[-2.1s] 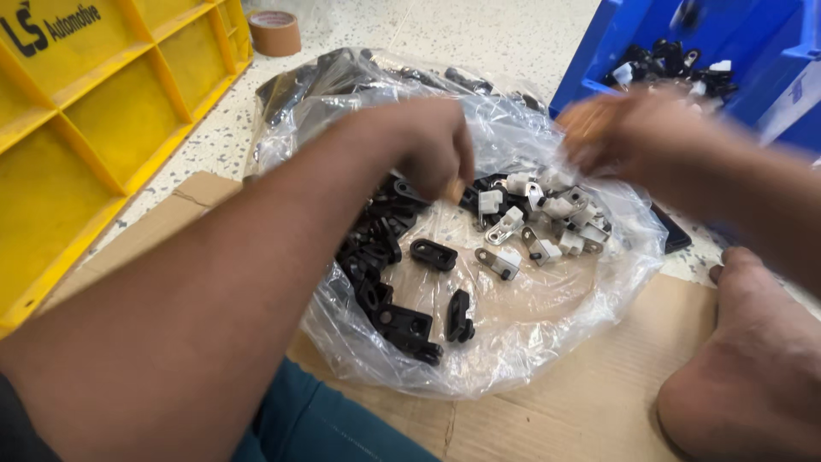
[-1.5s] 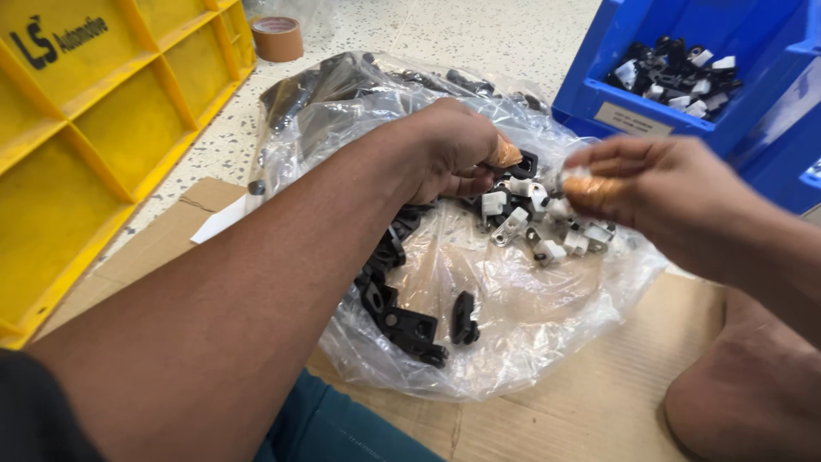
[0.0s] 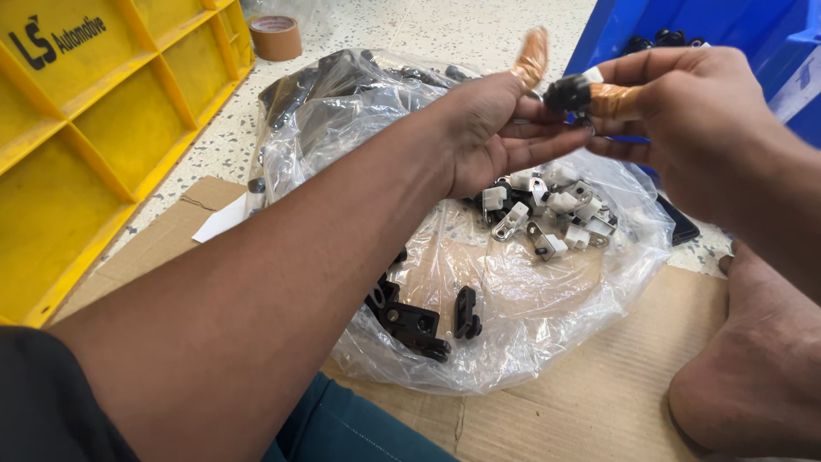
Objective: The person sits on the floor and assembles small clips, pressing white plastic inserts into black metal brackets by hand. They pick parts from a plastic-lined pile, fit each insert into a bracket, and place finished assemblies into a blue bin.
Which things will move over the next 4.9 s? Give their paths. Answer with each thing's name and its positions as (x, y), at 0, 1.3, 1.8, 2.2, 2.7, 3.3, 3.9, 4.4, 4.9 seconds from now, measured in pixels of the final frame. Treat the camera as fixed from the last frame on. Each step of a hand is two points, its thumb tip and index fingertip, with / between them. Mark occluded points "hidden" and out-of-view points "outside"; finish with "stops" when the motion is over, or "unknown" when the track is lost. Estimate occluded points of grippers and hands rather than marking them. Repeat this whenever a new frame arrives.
black bracket: (566, 95) (593, 82) (601, 94) (594, 111) (577, 108) (594, 112) (607, 112) (575, 115) hidden
white insert with metal tab: (590, 80) (610, 52) (615, 65) (610, 83) (594, 75) (574, 65) (583, 70) (567, 71) hidden
left hand: (542, 60)/(563, 111) (577, 58)/(600, 68) (589, 49)/(607, 63) (586, 68)/(596, 70) (571, 95)/(567, 101) (579, 85)/(593, 93) (595, 85)/(601, 94) (584, 87)/(587, 108) (472, 306)/(456, 292)
right hand: (604, 95)/(591, 88) (621, 52)/(583, 50) (610, 31)/(577, 38) (600, 43)/(561, 53) (597, 65)/(575, 83) (611, 57)/(591, 64) (596, 56)/(573, 68) (595, 64)/(558, 80) (612, 140)/(594, 126)

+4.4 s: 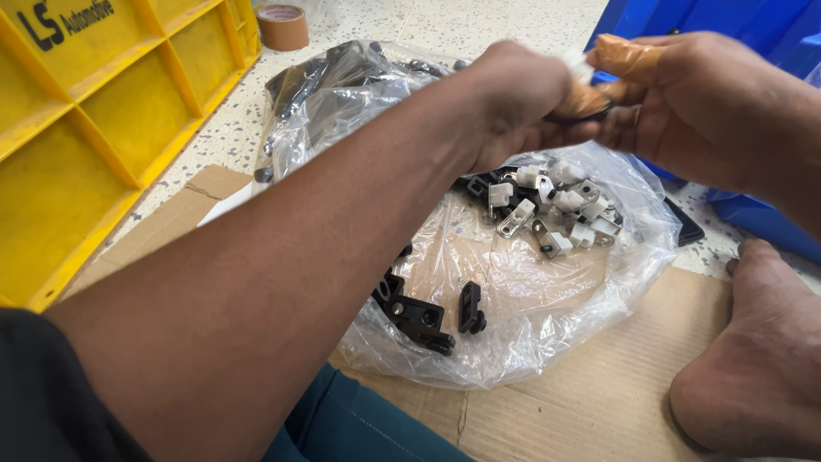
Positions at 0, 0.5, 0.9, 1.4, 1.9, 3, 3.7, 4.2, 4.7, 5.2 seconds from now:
black bracket: (471, 308) (466, 316) (483, 242) (544, 149) (580, 153) (551, 131) (573, 75) (608, 84) (581, 144) (603, 112)
white insert with metal tab: (552, 240) (552, 240) (552, 246) (598, 109) hidden (587, 111) (612, 96) (605, 122) (608, 97) (599, 76)
left hand: (594, 85)/(595, 106) (474, 302)/(458, 288) (506, 225)/(487, 217) (533, 135)/(541, 152) (583, 123)/(590, 128) (552, 109)/(559, 126) (564, 106)/(570, 94) (571, 95)/(591, 72) (573, 119)/(578, 124) (586, 80)/(591, 91)
right hand: (606, 62)/(568, 77) (619, 140)/(601, 125) (532, 268)/(547, 241) (626, 73)/(592, 81) (596, 110)/(585, 92) (596, 130)/(595, 96) (611, 112)/(612, 84) (629, 103)/(592, 117) (621, 110)/(613, 90) (638, 99)/(608, 96)

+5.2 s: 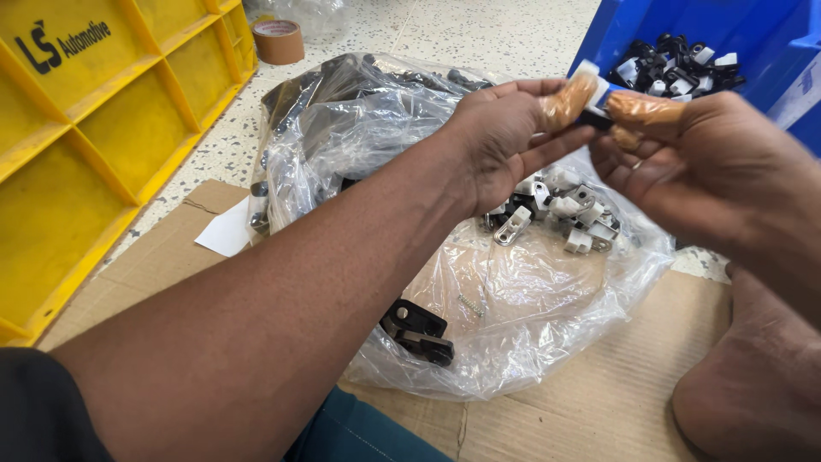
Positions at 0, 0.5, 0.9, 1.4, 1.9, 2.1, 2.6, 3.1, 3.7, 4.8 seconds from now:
black bracket: (595, 118) (594, 130) (615, 121) (621, 124) (591, 126) (589, 96) (592, 122) (621, 124) hidden hidden
white insert with metal tab: (589, 83) (592, 104) (631, 92) (631, 97) (607, 98) (596, 91) (572, 77) (605, 73) hidden hidden
left hand: (578, 86)/(583, 96) (568, 94)/(590, 103) (584, 83)/(599, 89) (611, 71)/(621, 88) (589, 78)/(589, 91) (582, 66)/(584, 79) (577, 95)/(596, 114) (601, 92)/(610, 109) (426, 190)/(419, 176) (523, 138)/(531, 150)
right hand: (629, 104)/(600, 102) (615, 81)/(592, 85) (642, 85)/(613, 66) (625, 39)/(592, 63) (590, 43)/(566, 80) (626, 71)/(602, 85) (615, 84)/(595, 91) (626, 56)/(593, 68) (719, 1)/(679, 16) (614, 112)/(597, 114)

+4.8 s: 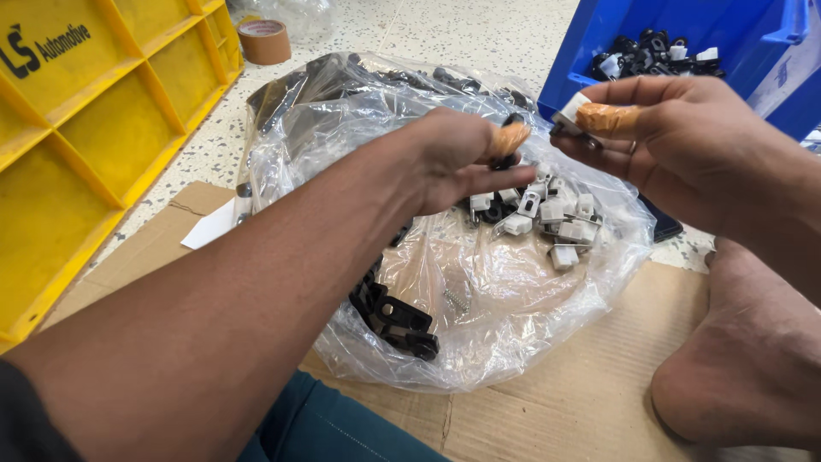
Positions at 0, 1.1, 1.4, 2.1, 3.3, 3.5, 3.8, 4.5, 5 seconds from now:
black bracket: (508, 141) (517, 95) (538, 86) (546, 102) (568, 125) (577, 120) (598, 108) (598, 117) (593, 126)
white insert with metal tab: (572, 115) (546, 106) (561, 96) (566, 80) (562, 100) (582, 98) (610, 80) (607, 88) (602, 99)
left hand: (506, 134)/(515, 146) (514, 100)/(525, 101) (518, 106)/(539, 95) (529, 91)/(551, 112) (533, 97)/(551, 105) (547, 84)/(566, 90) (581, 62)/(599, 76) (587, 68)/(593, 83) (578, 82)/(574, 97)
right hand: (592, 107)/(577, 110) (552, 125)/(558, 92) (565, 106)/(562, 91) (578, 92)/(577, 73) (582, 77)/(557, 86) (600, 91)/(576, 72) (622, 34)/(565, 71) (595, 30)/(568, 45) (584, 45)/(552, 84)

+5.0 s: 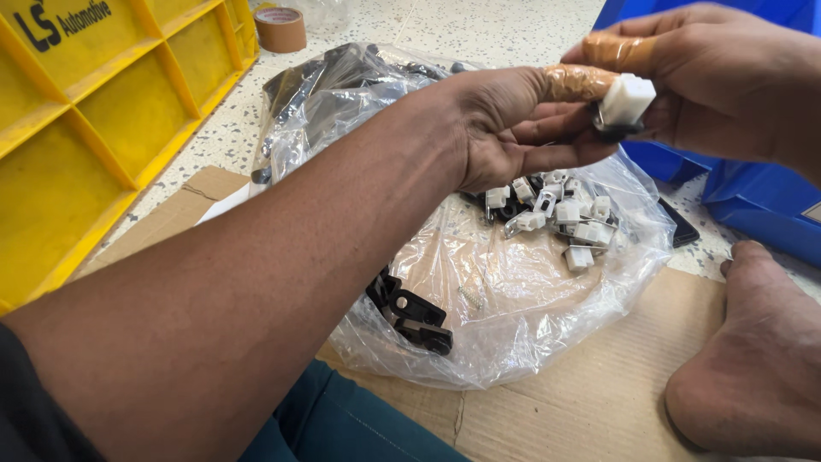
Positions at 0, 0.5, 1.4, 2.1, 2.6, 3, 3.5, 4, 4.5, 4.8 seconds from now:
black bracket: (614, 127) (594, 117) (618, 125) (601, 126) hidden hidden hidden hidden hidden hidden
white insert with metal tab: (626, 100) (559, 93) (592, 78) (586, 86) hidden hidden hidden hidden hidden hidden
black bracket: hidden hidden hidden hidden (408, 225) (457, 220) (501, 126) (503, 96) (528, 83) (544, 83)
white insert with metal tab: (577, 258) (577, 258) (577, 258) (577, 258) (577, 258) (583, 258) (544, 248) (576, 151) (572, 93) (576, 93)
left hand: (604, 81)/(597, 97) (567, 109)/(574, 113) (601, 98)/(620, 108) (595, 109)/(593, 120) (409, 222)/(393, 205) (440, 236)/(423, 217) (507, 140)/(512, 147) (519, 112)/(526, 111) (533, 116)/(545, 97) (530, 109)/(536, 97)
right hand: (611, 44)/(574, 83) (629, 82)/(595, 106) (627, 74)/(609, 77) (622, 85)/(589, 101) (603, 197)/(595, 183) (566, 287)/(563, 243) (534, 261)/(537, 234) (584, 148)/(563, 133) (572, 109)/(564, 87) (581, 108)/(569, 83)

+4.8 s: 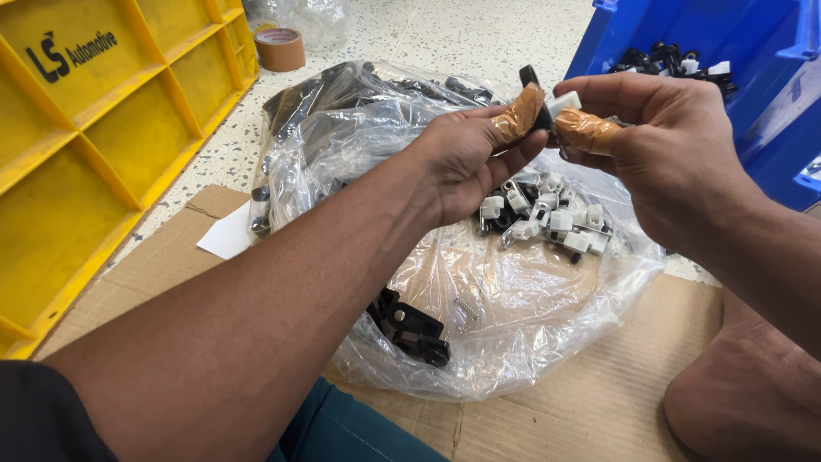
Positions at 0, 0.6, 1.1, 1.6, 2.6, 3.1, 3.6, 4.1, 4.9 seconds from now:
black bracket: (535, 96) (550, 104) (555, 121) (557, 168) (597, 140) (590, 150) (575, 136) (583, 140) (581, 159)
white insert with metal tab: (563, 108) (574, 90) (574, 78) (566, 145) (608, 116) (601, 126) (539, 115) (553, 106) (561, 117)
left hand: (522, 122)/(528, 110) (527, 109)/(539, 129) (532, 113)/(547, 92) (554, 130)/(565, 143) (581, 90)/(591, 110) (589, 105)/(589, 119) (551, 137)/(552, 126) (561, 119)/(576, 132) (559, 134)/(562, 147)
right hand: (570, 121)/(558, 97) (581, 104)/(570, 84) (588, 103)/(578, 84) (601, 112)/(575, 109) (610, 80)/(577, 87) (598, 68)/(563, 90) (606, 91)/(571, 119) (600, 95)/(578, 104) (602, 104)/(573, 113)

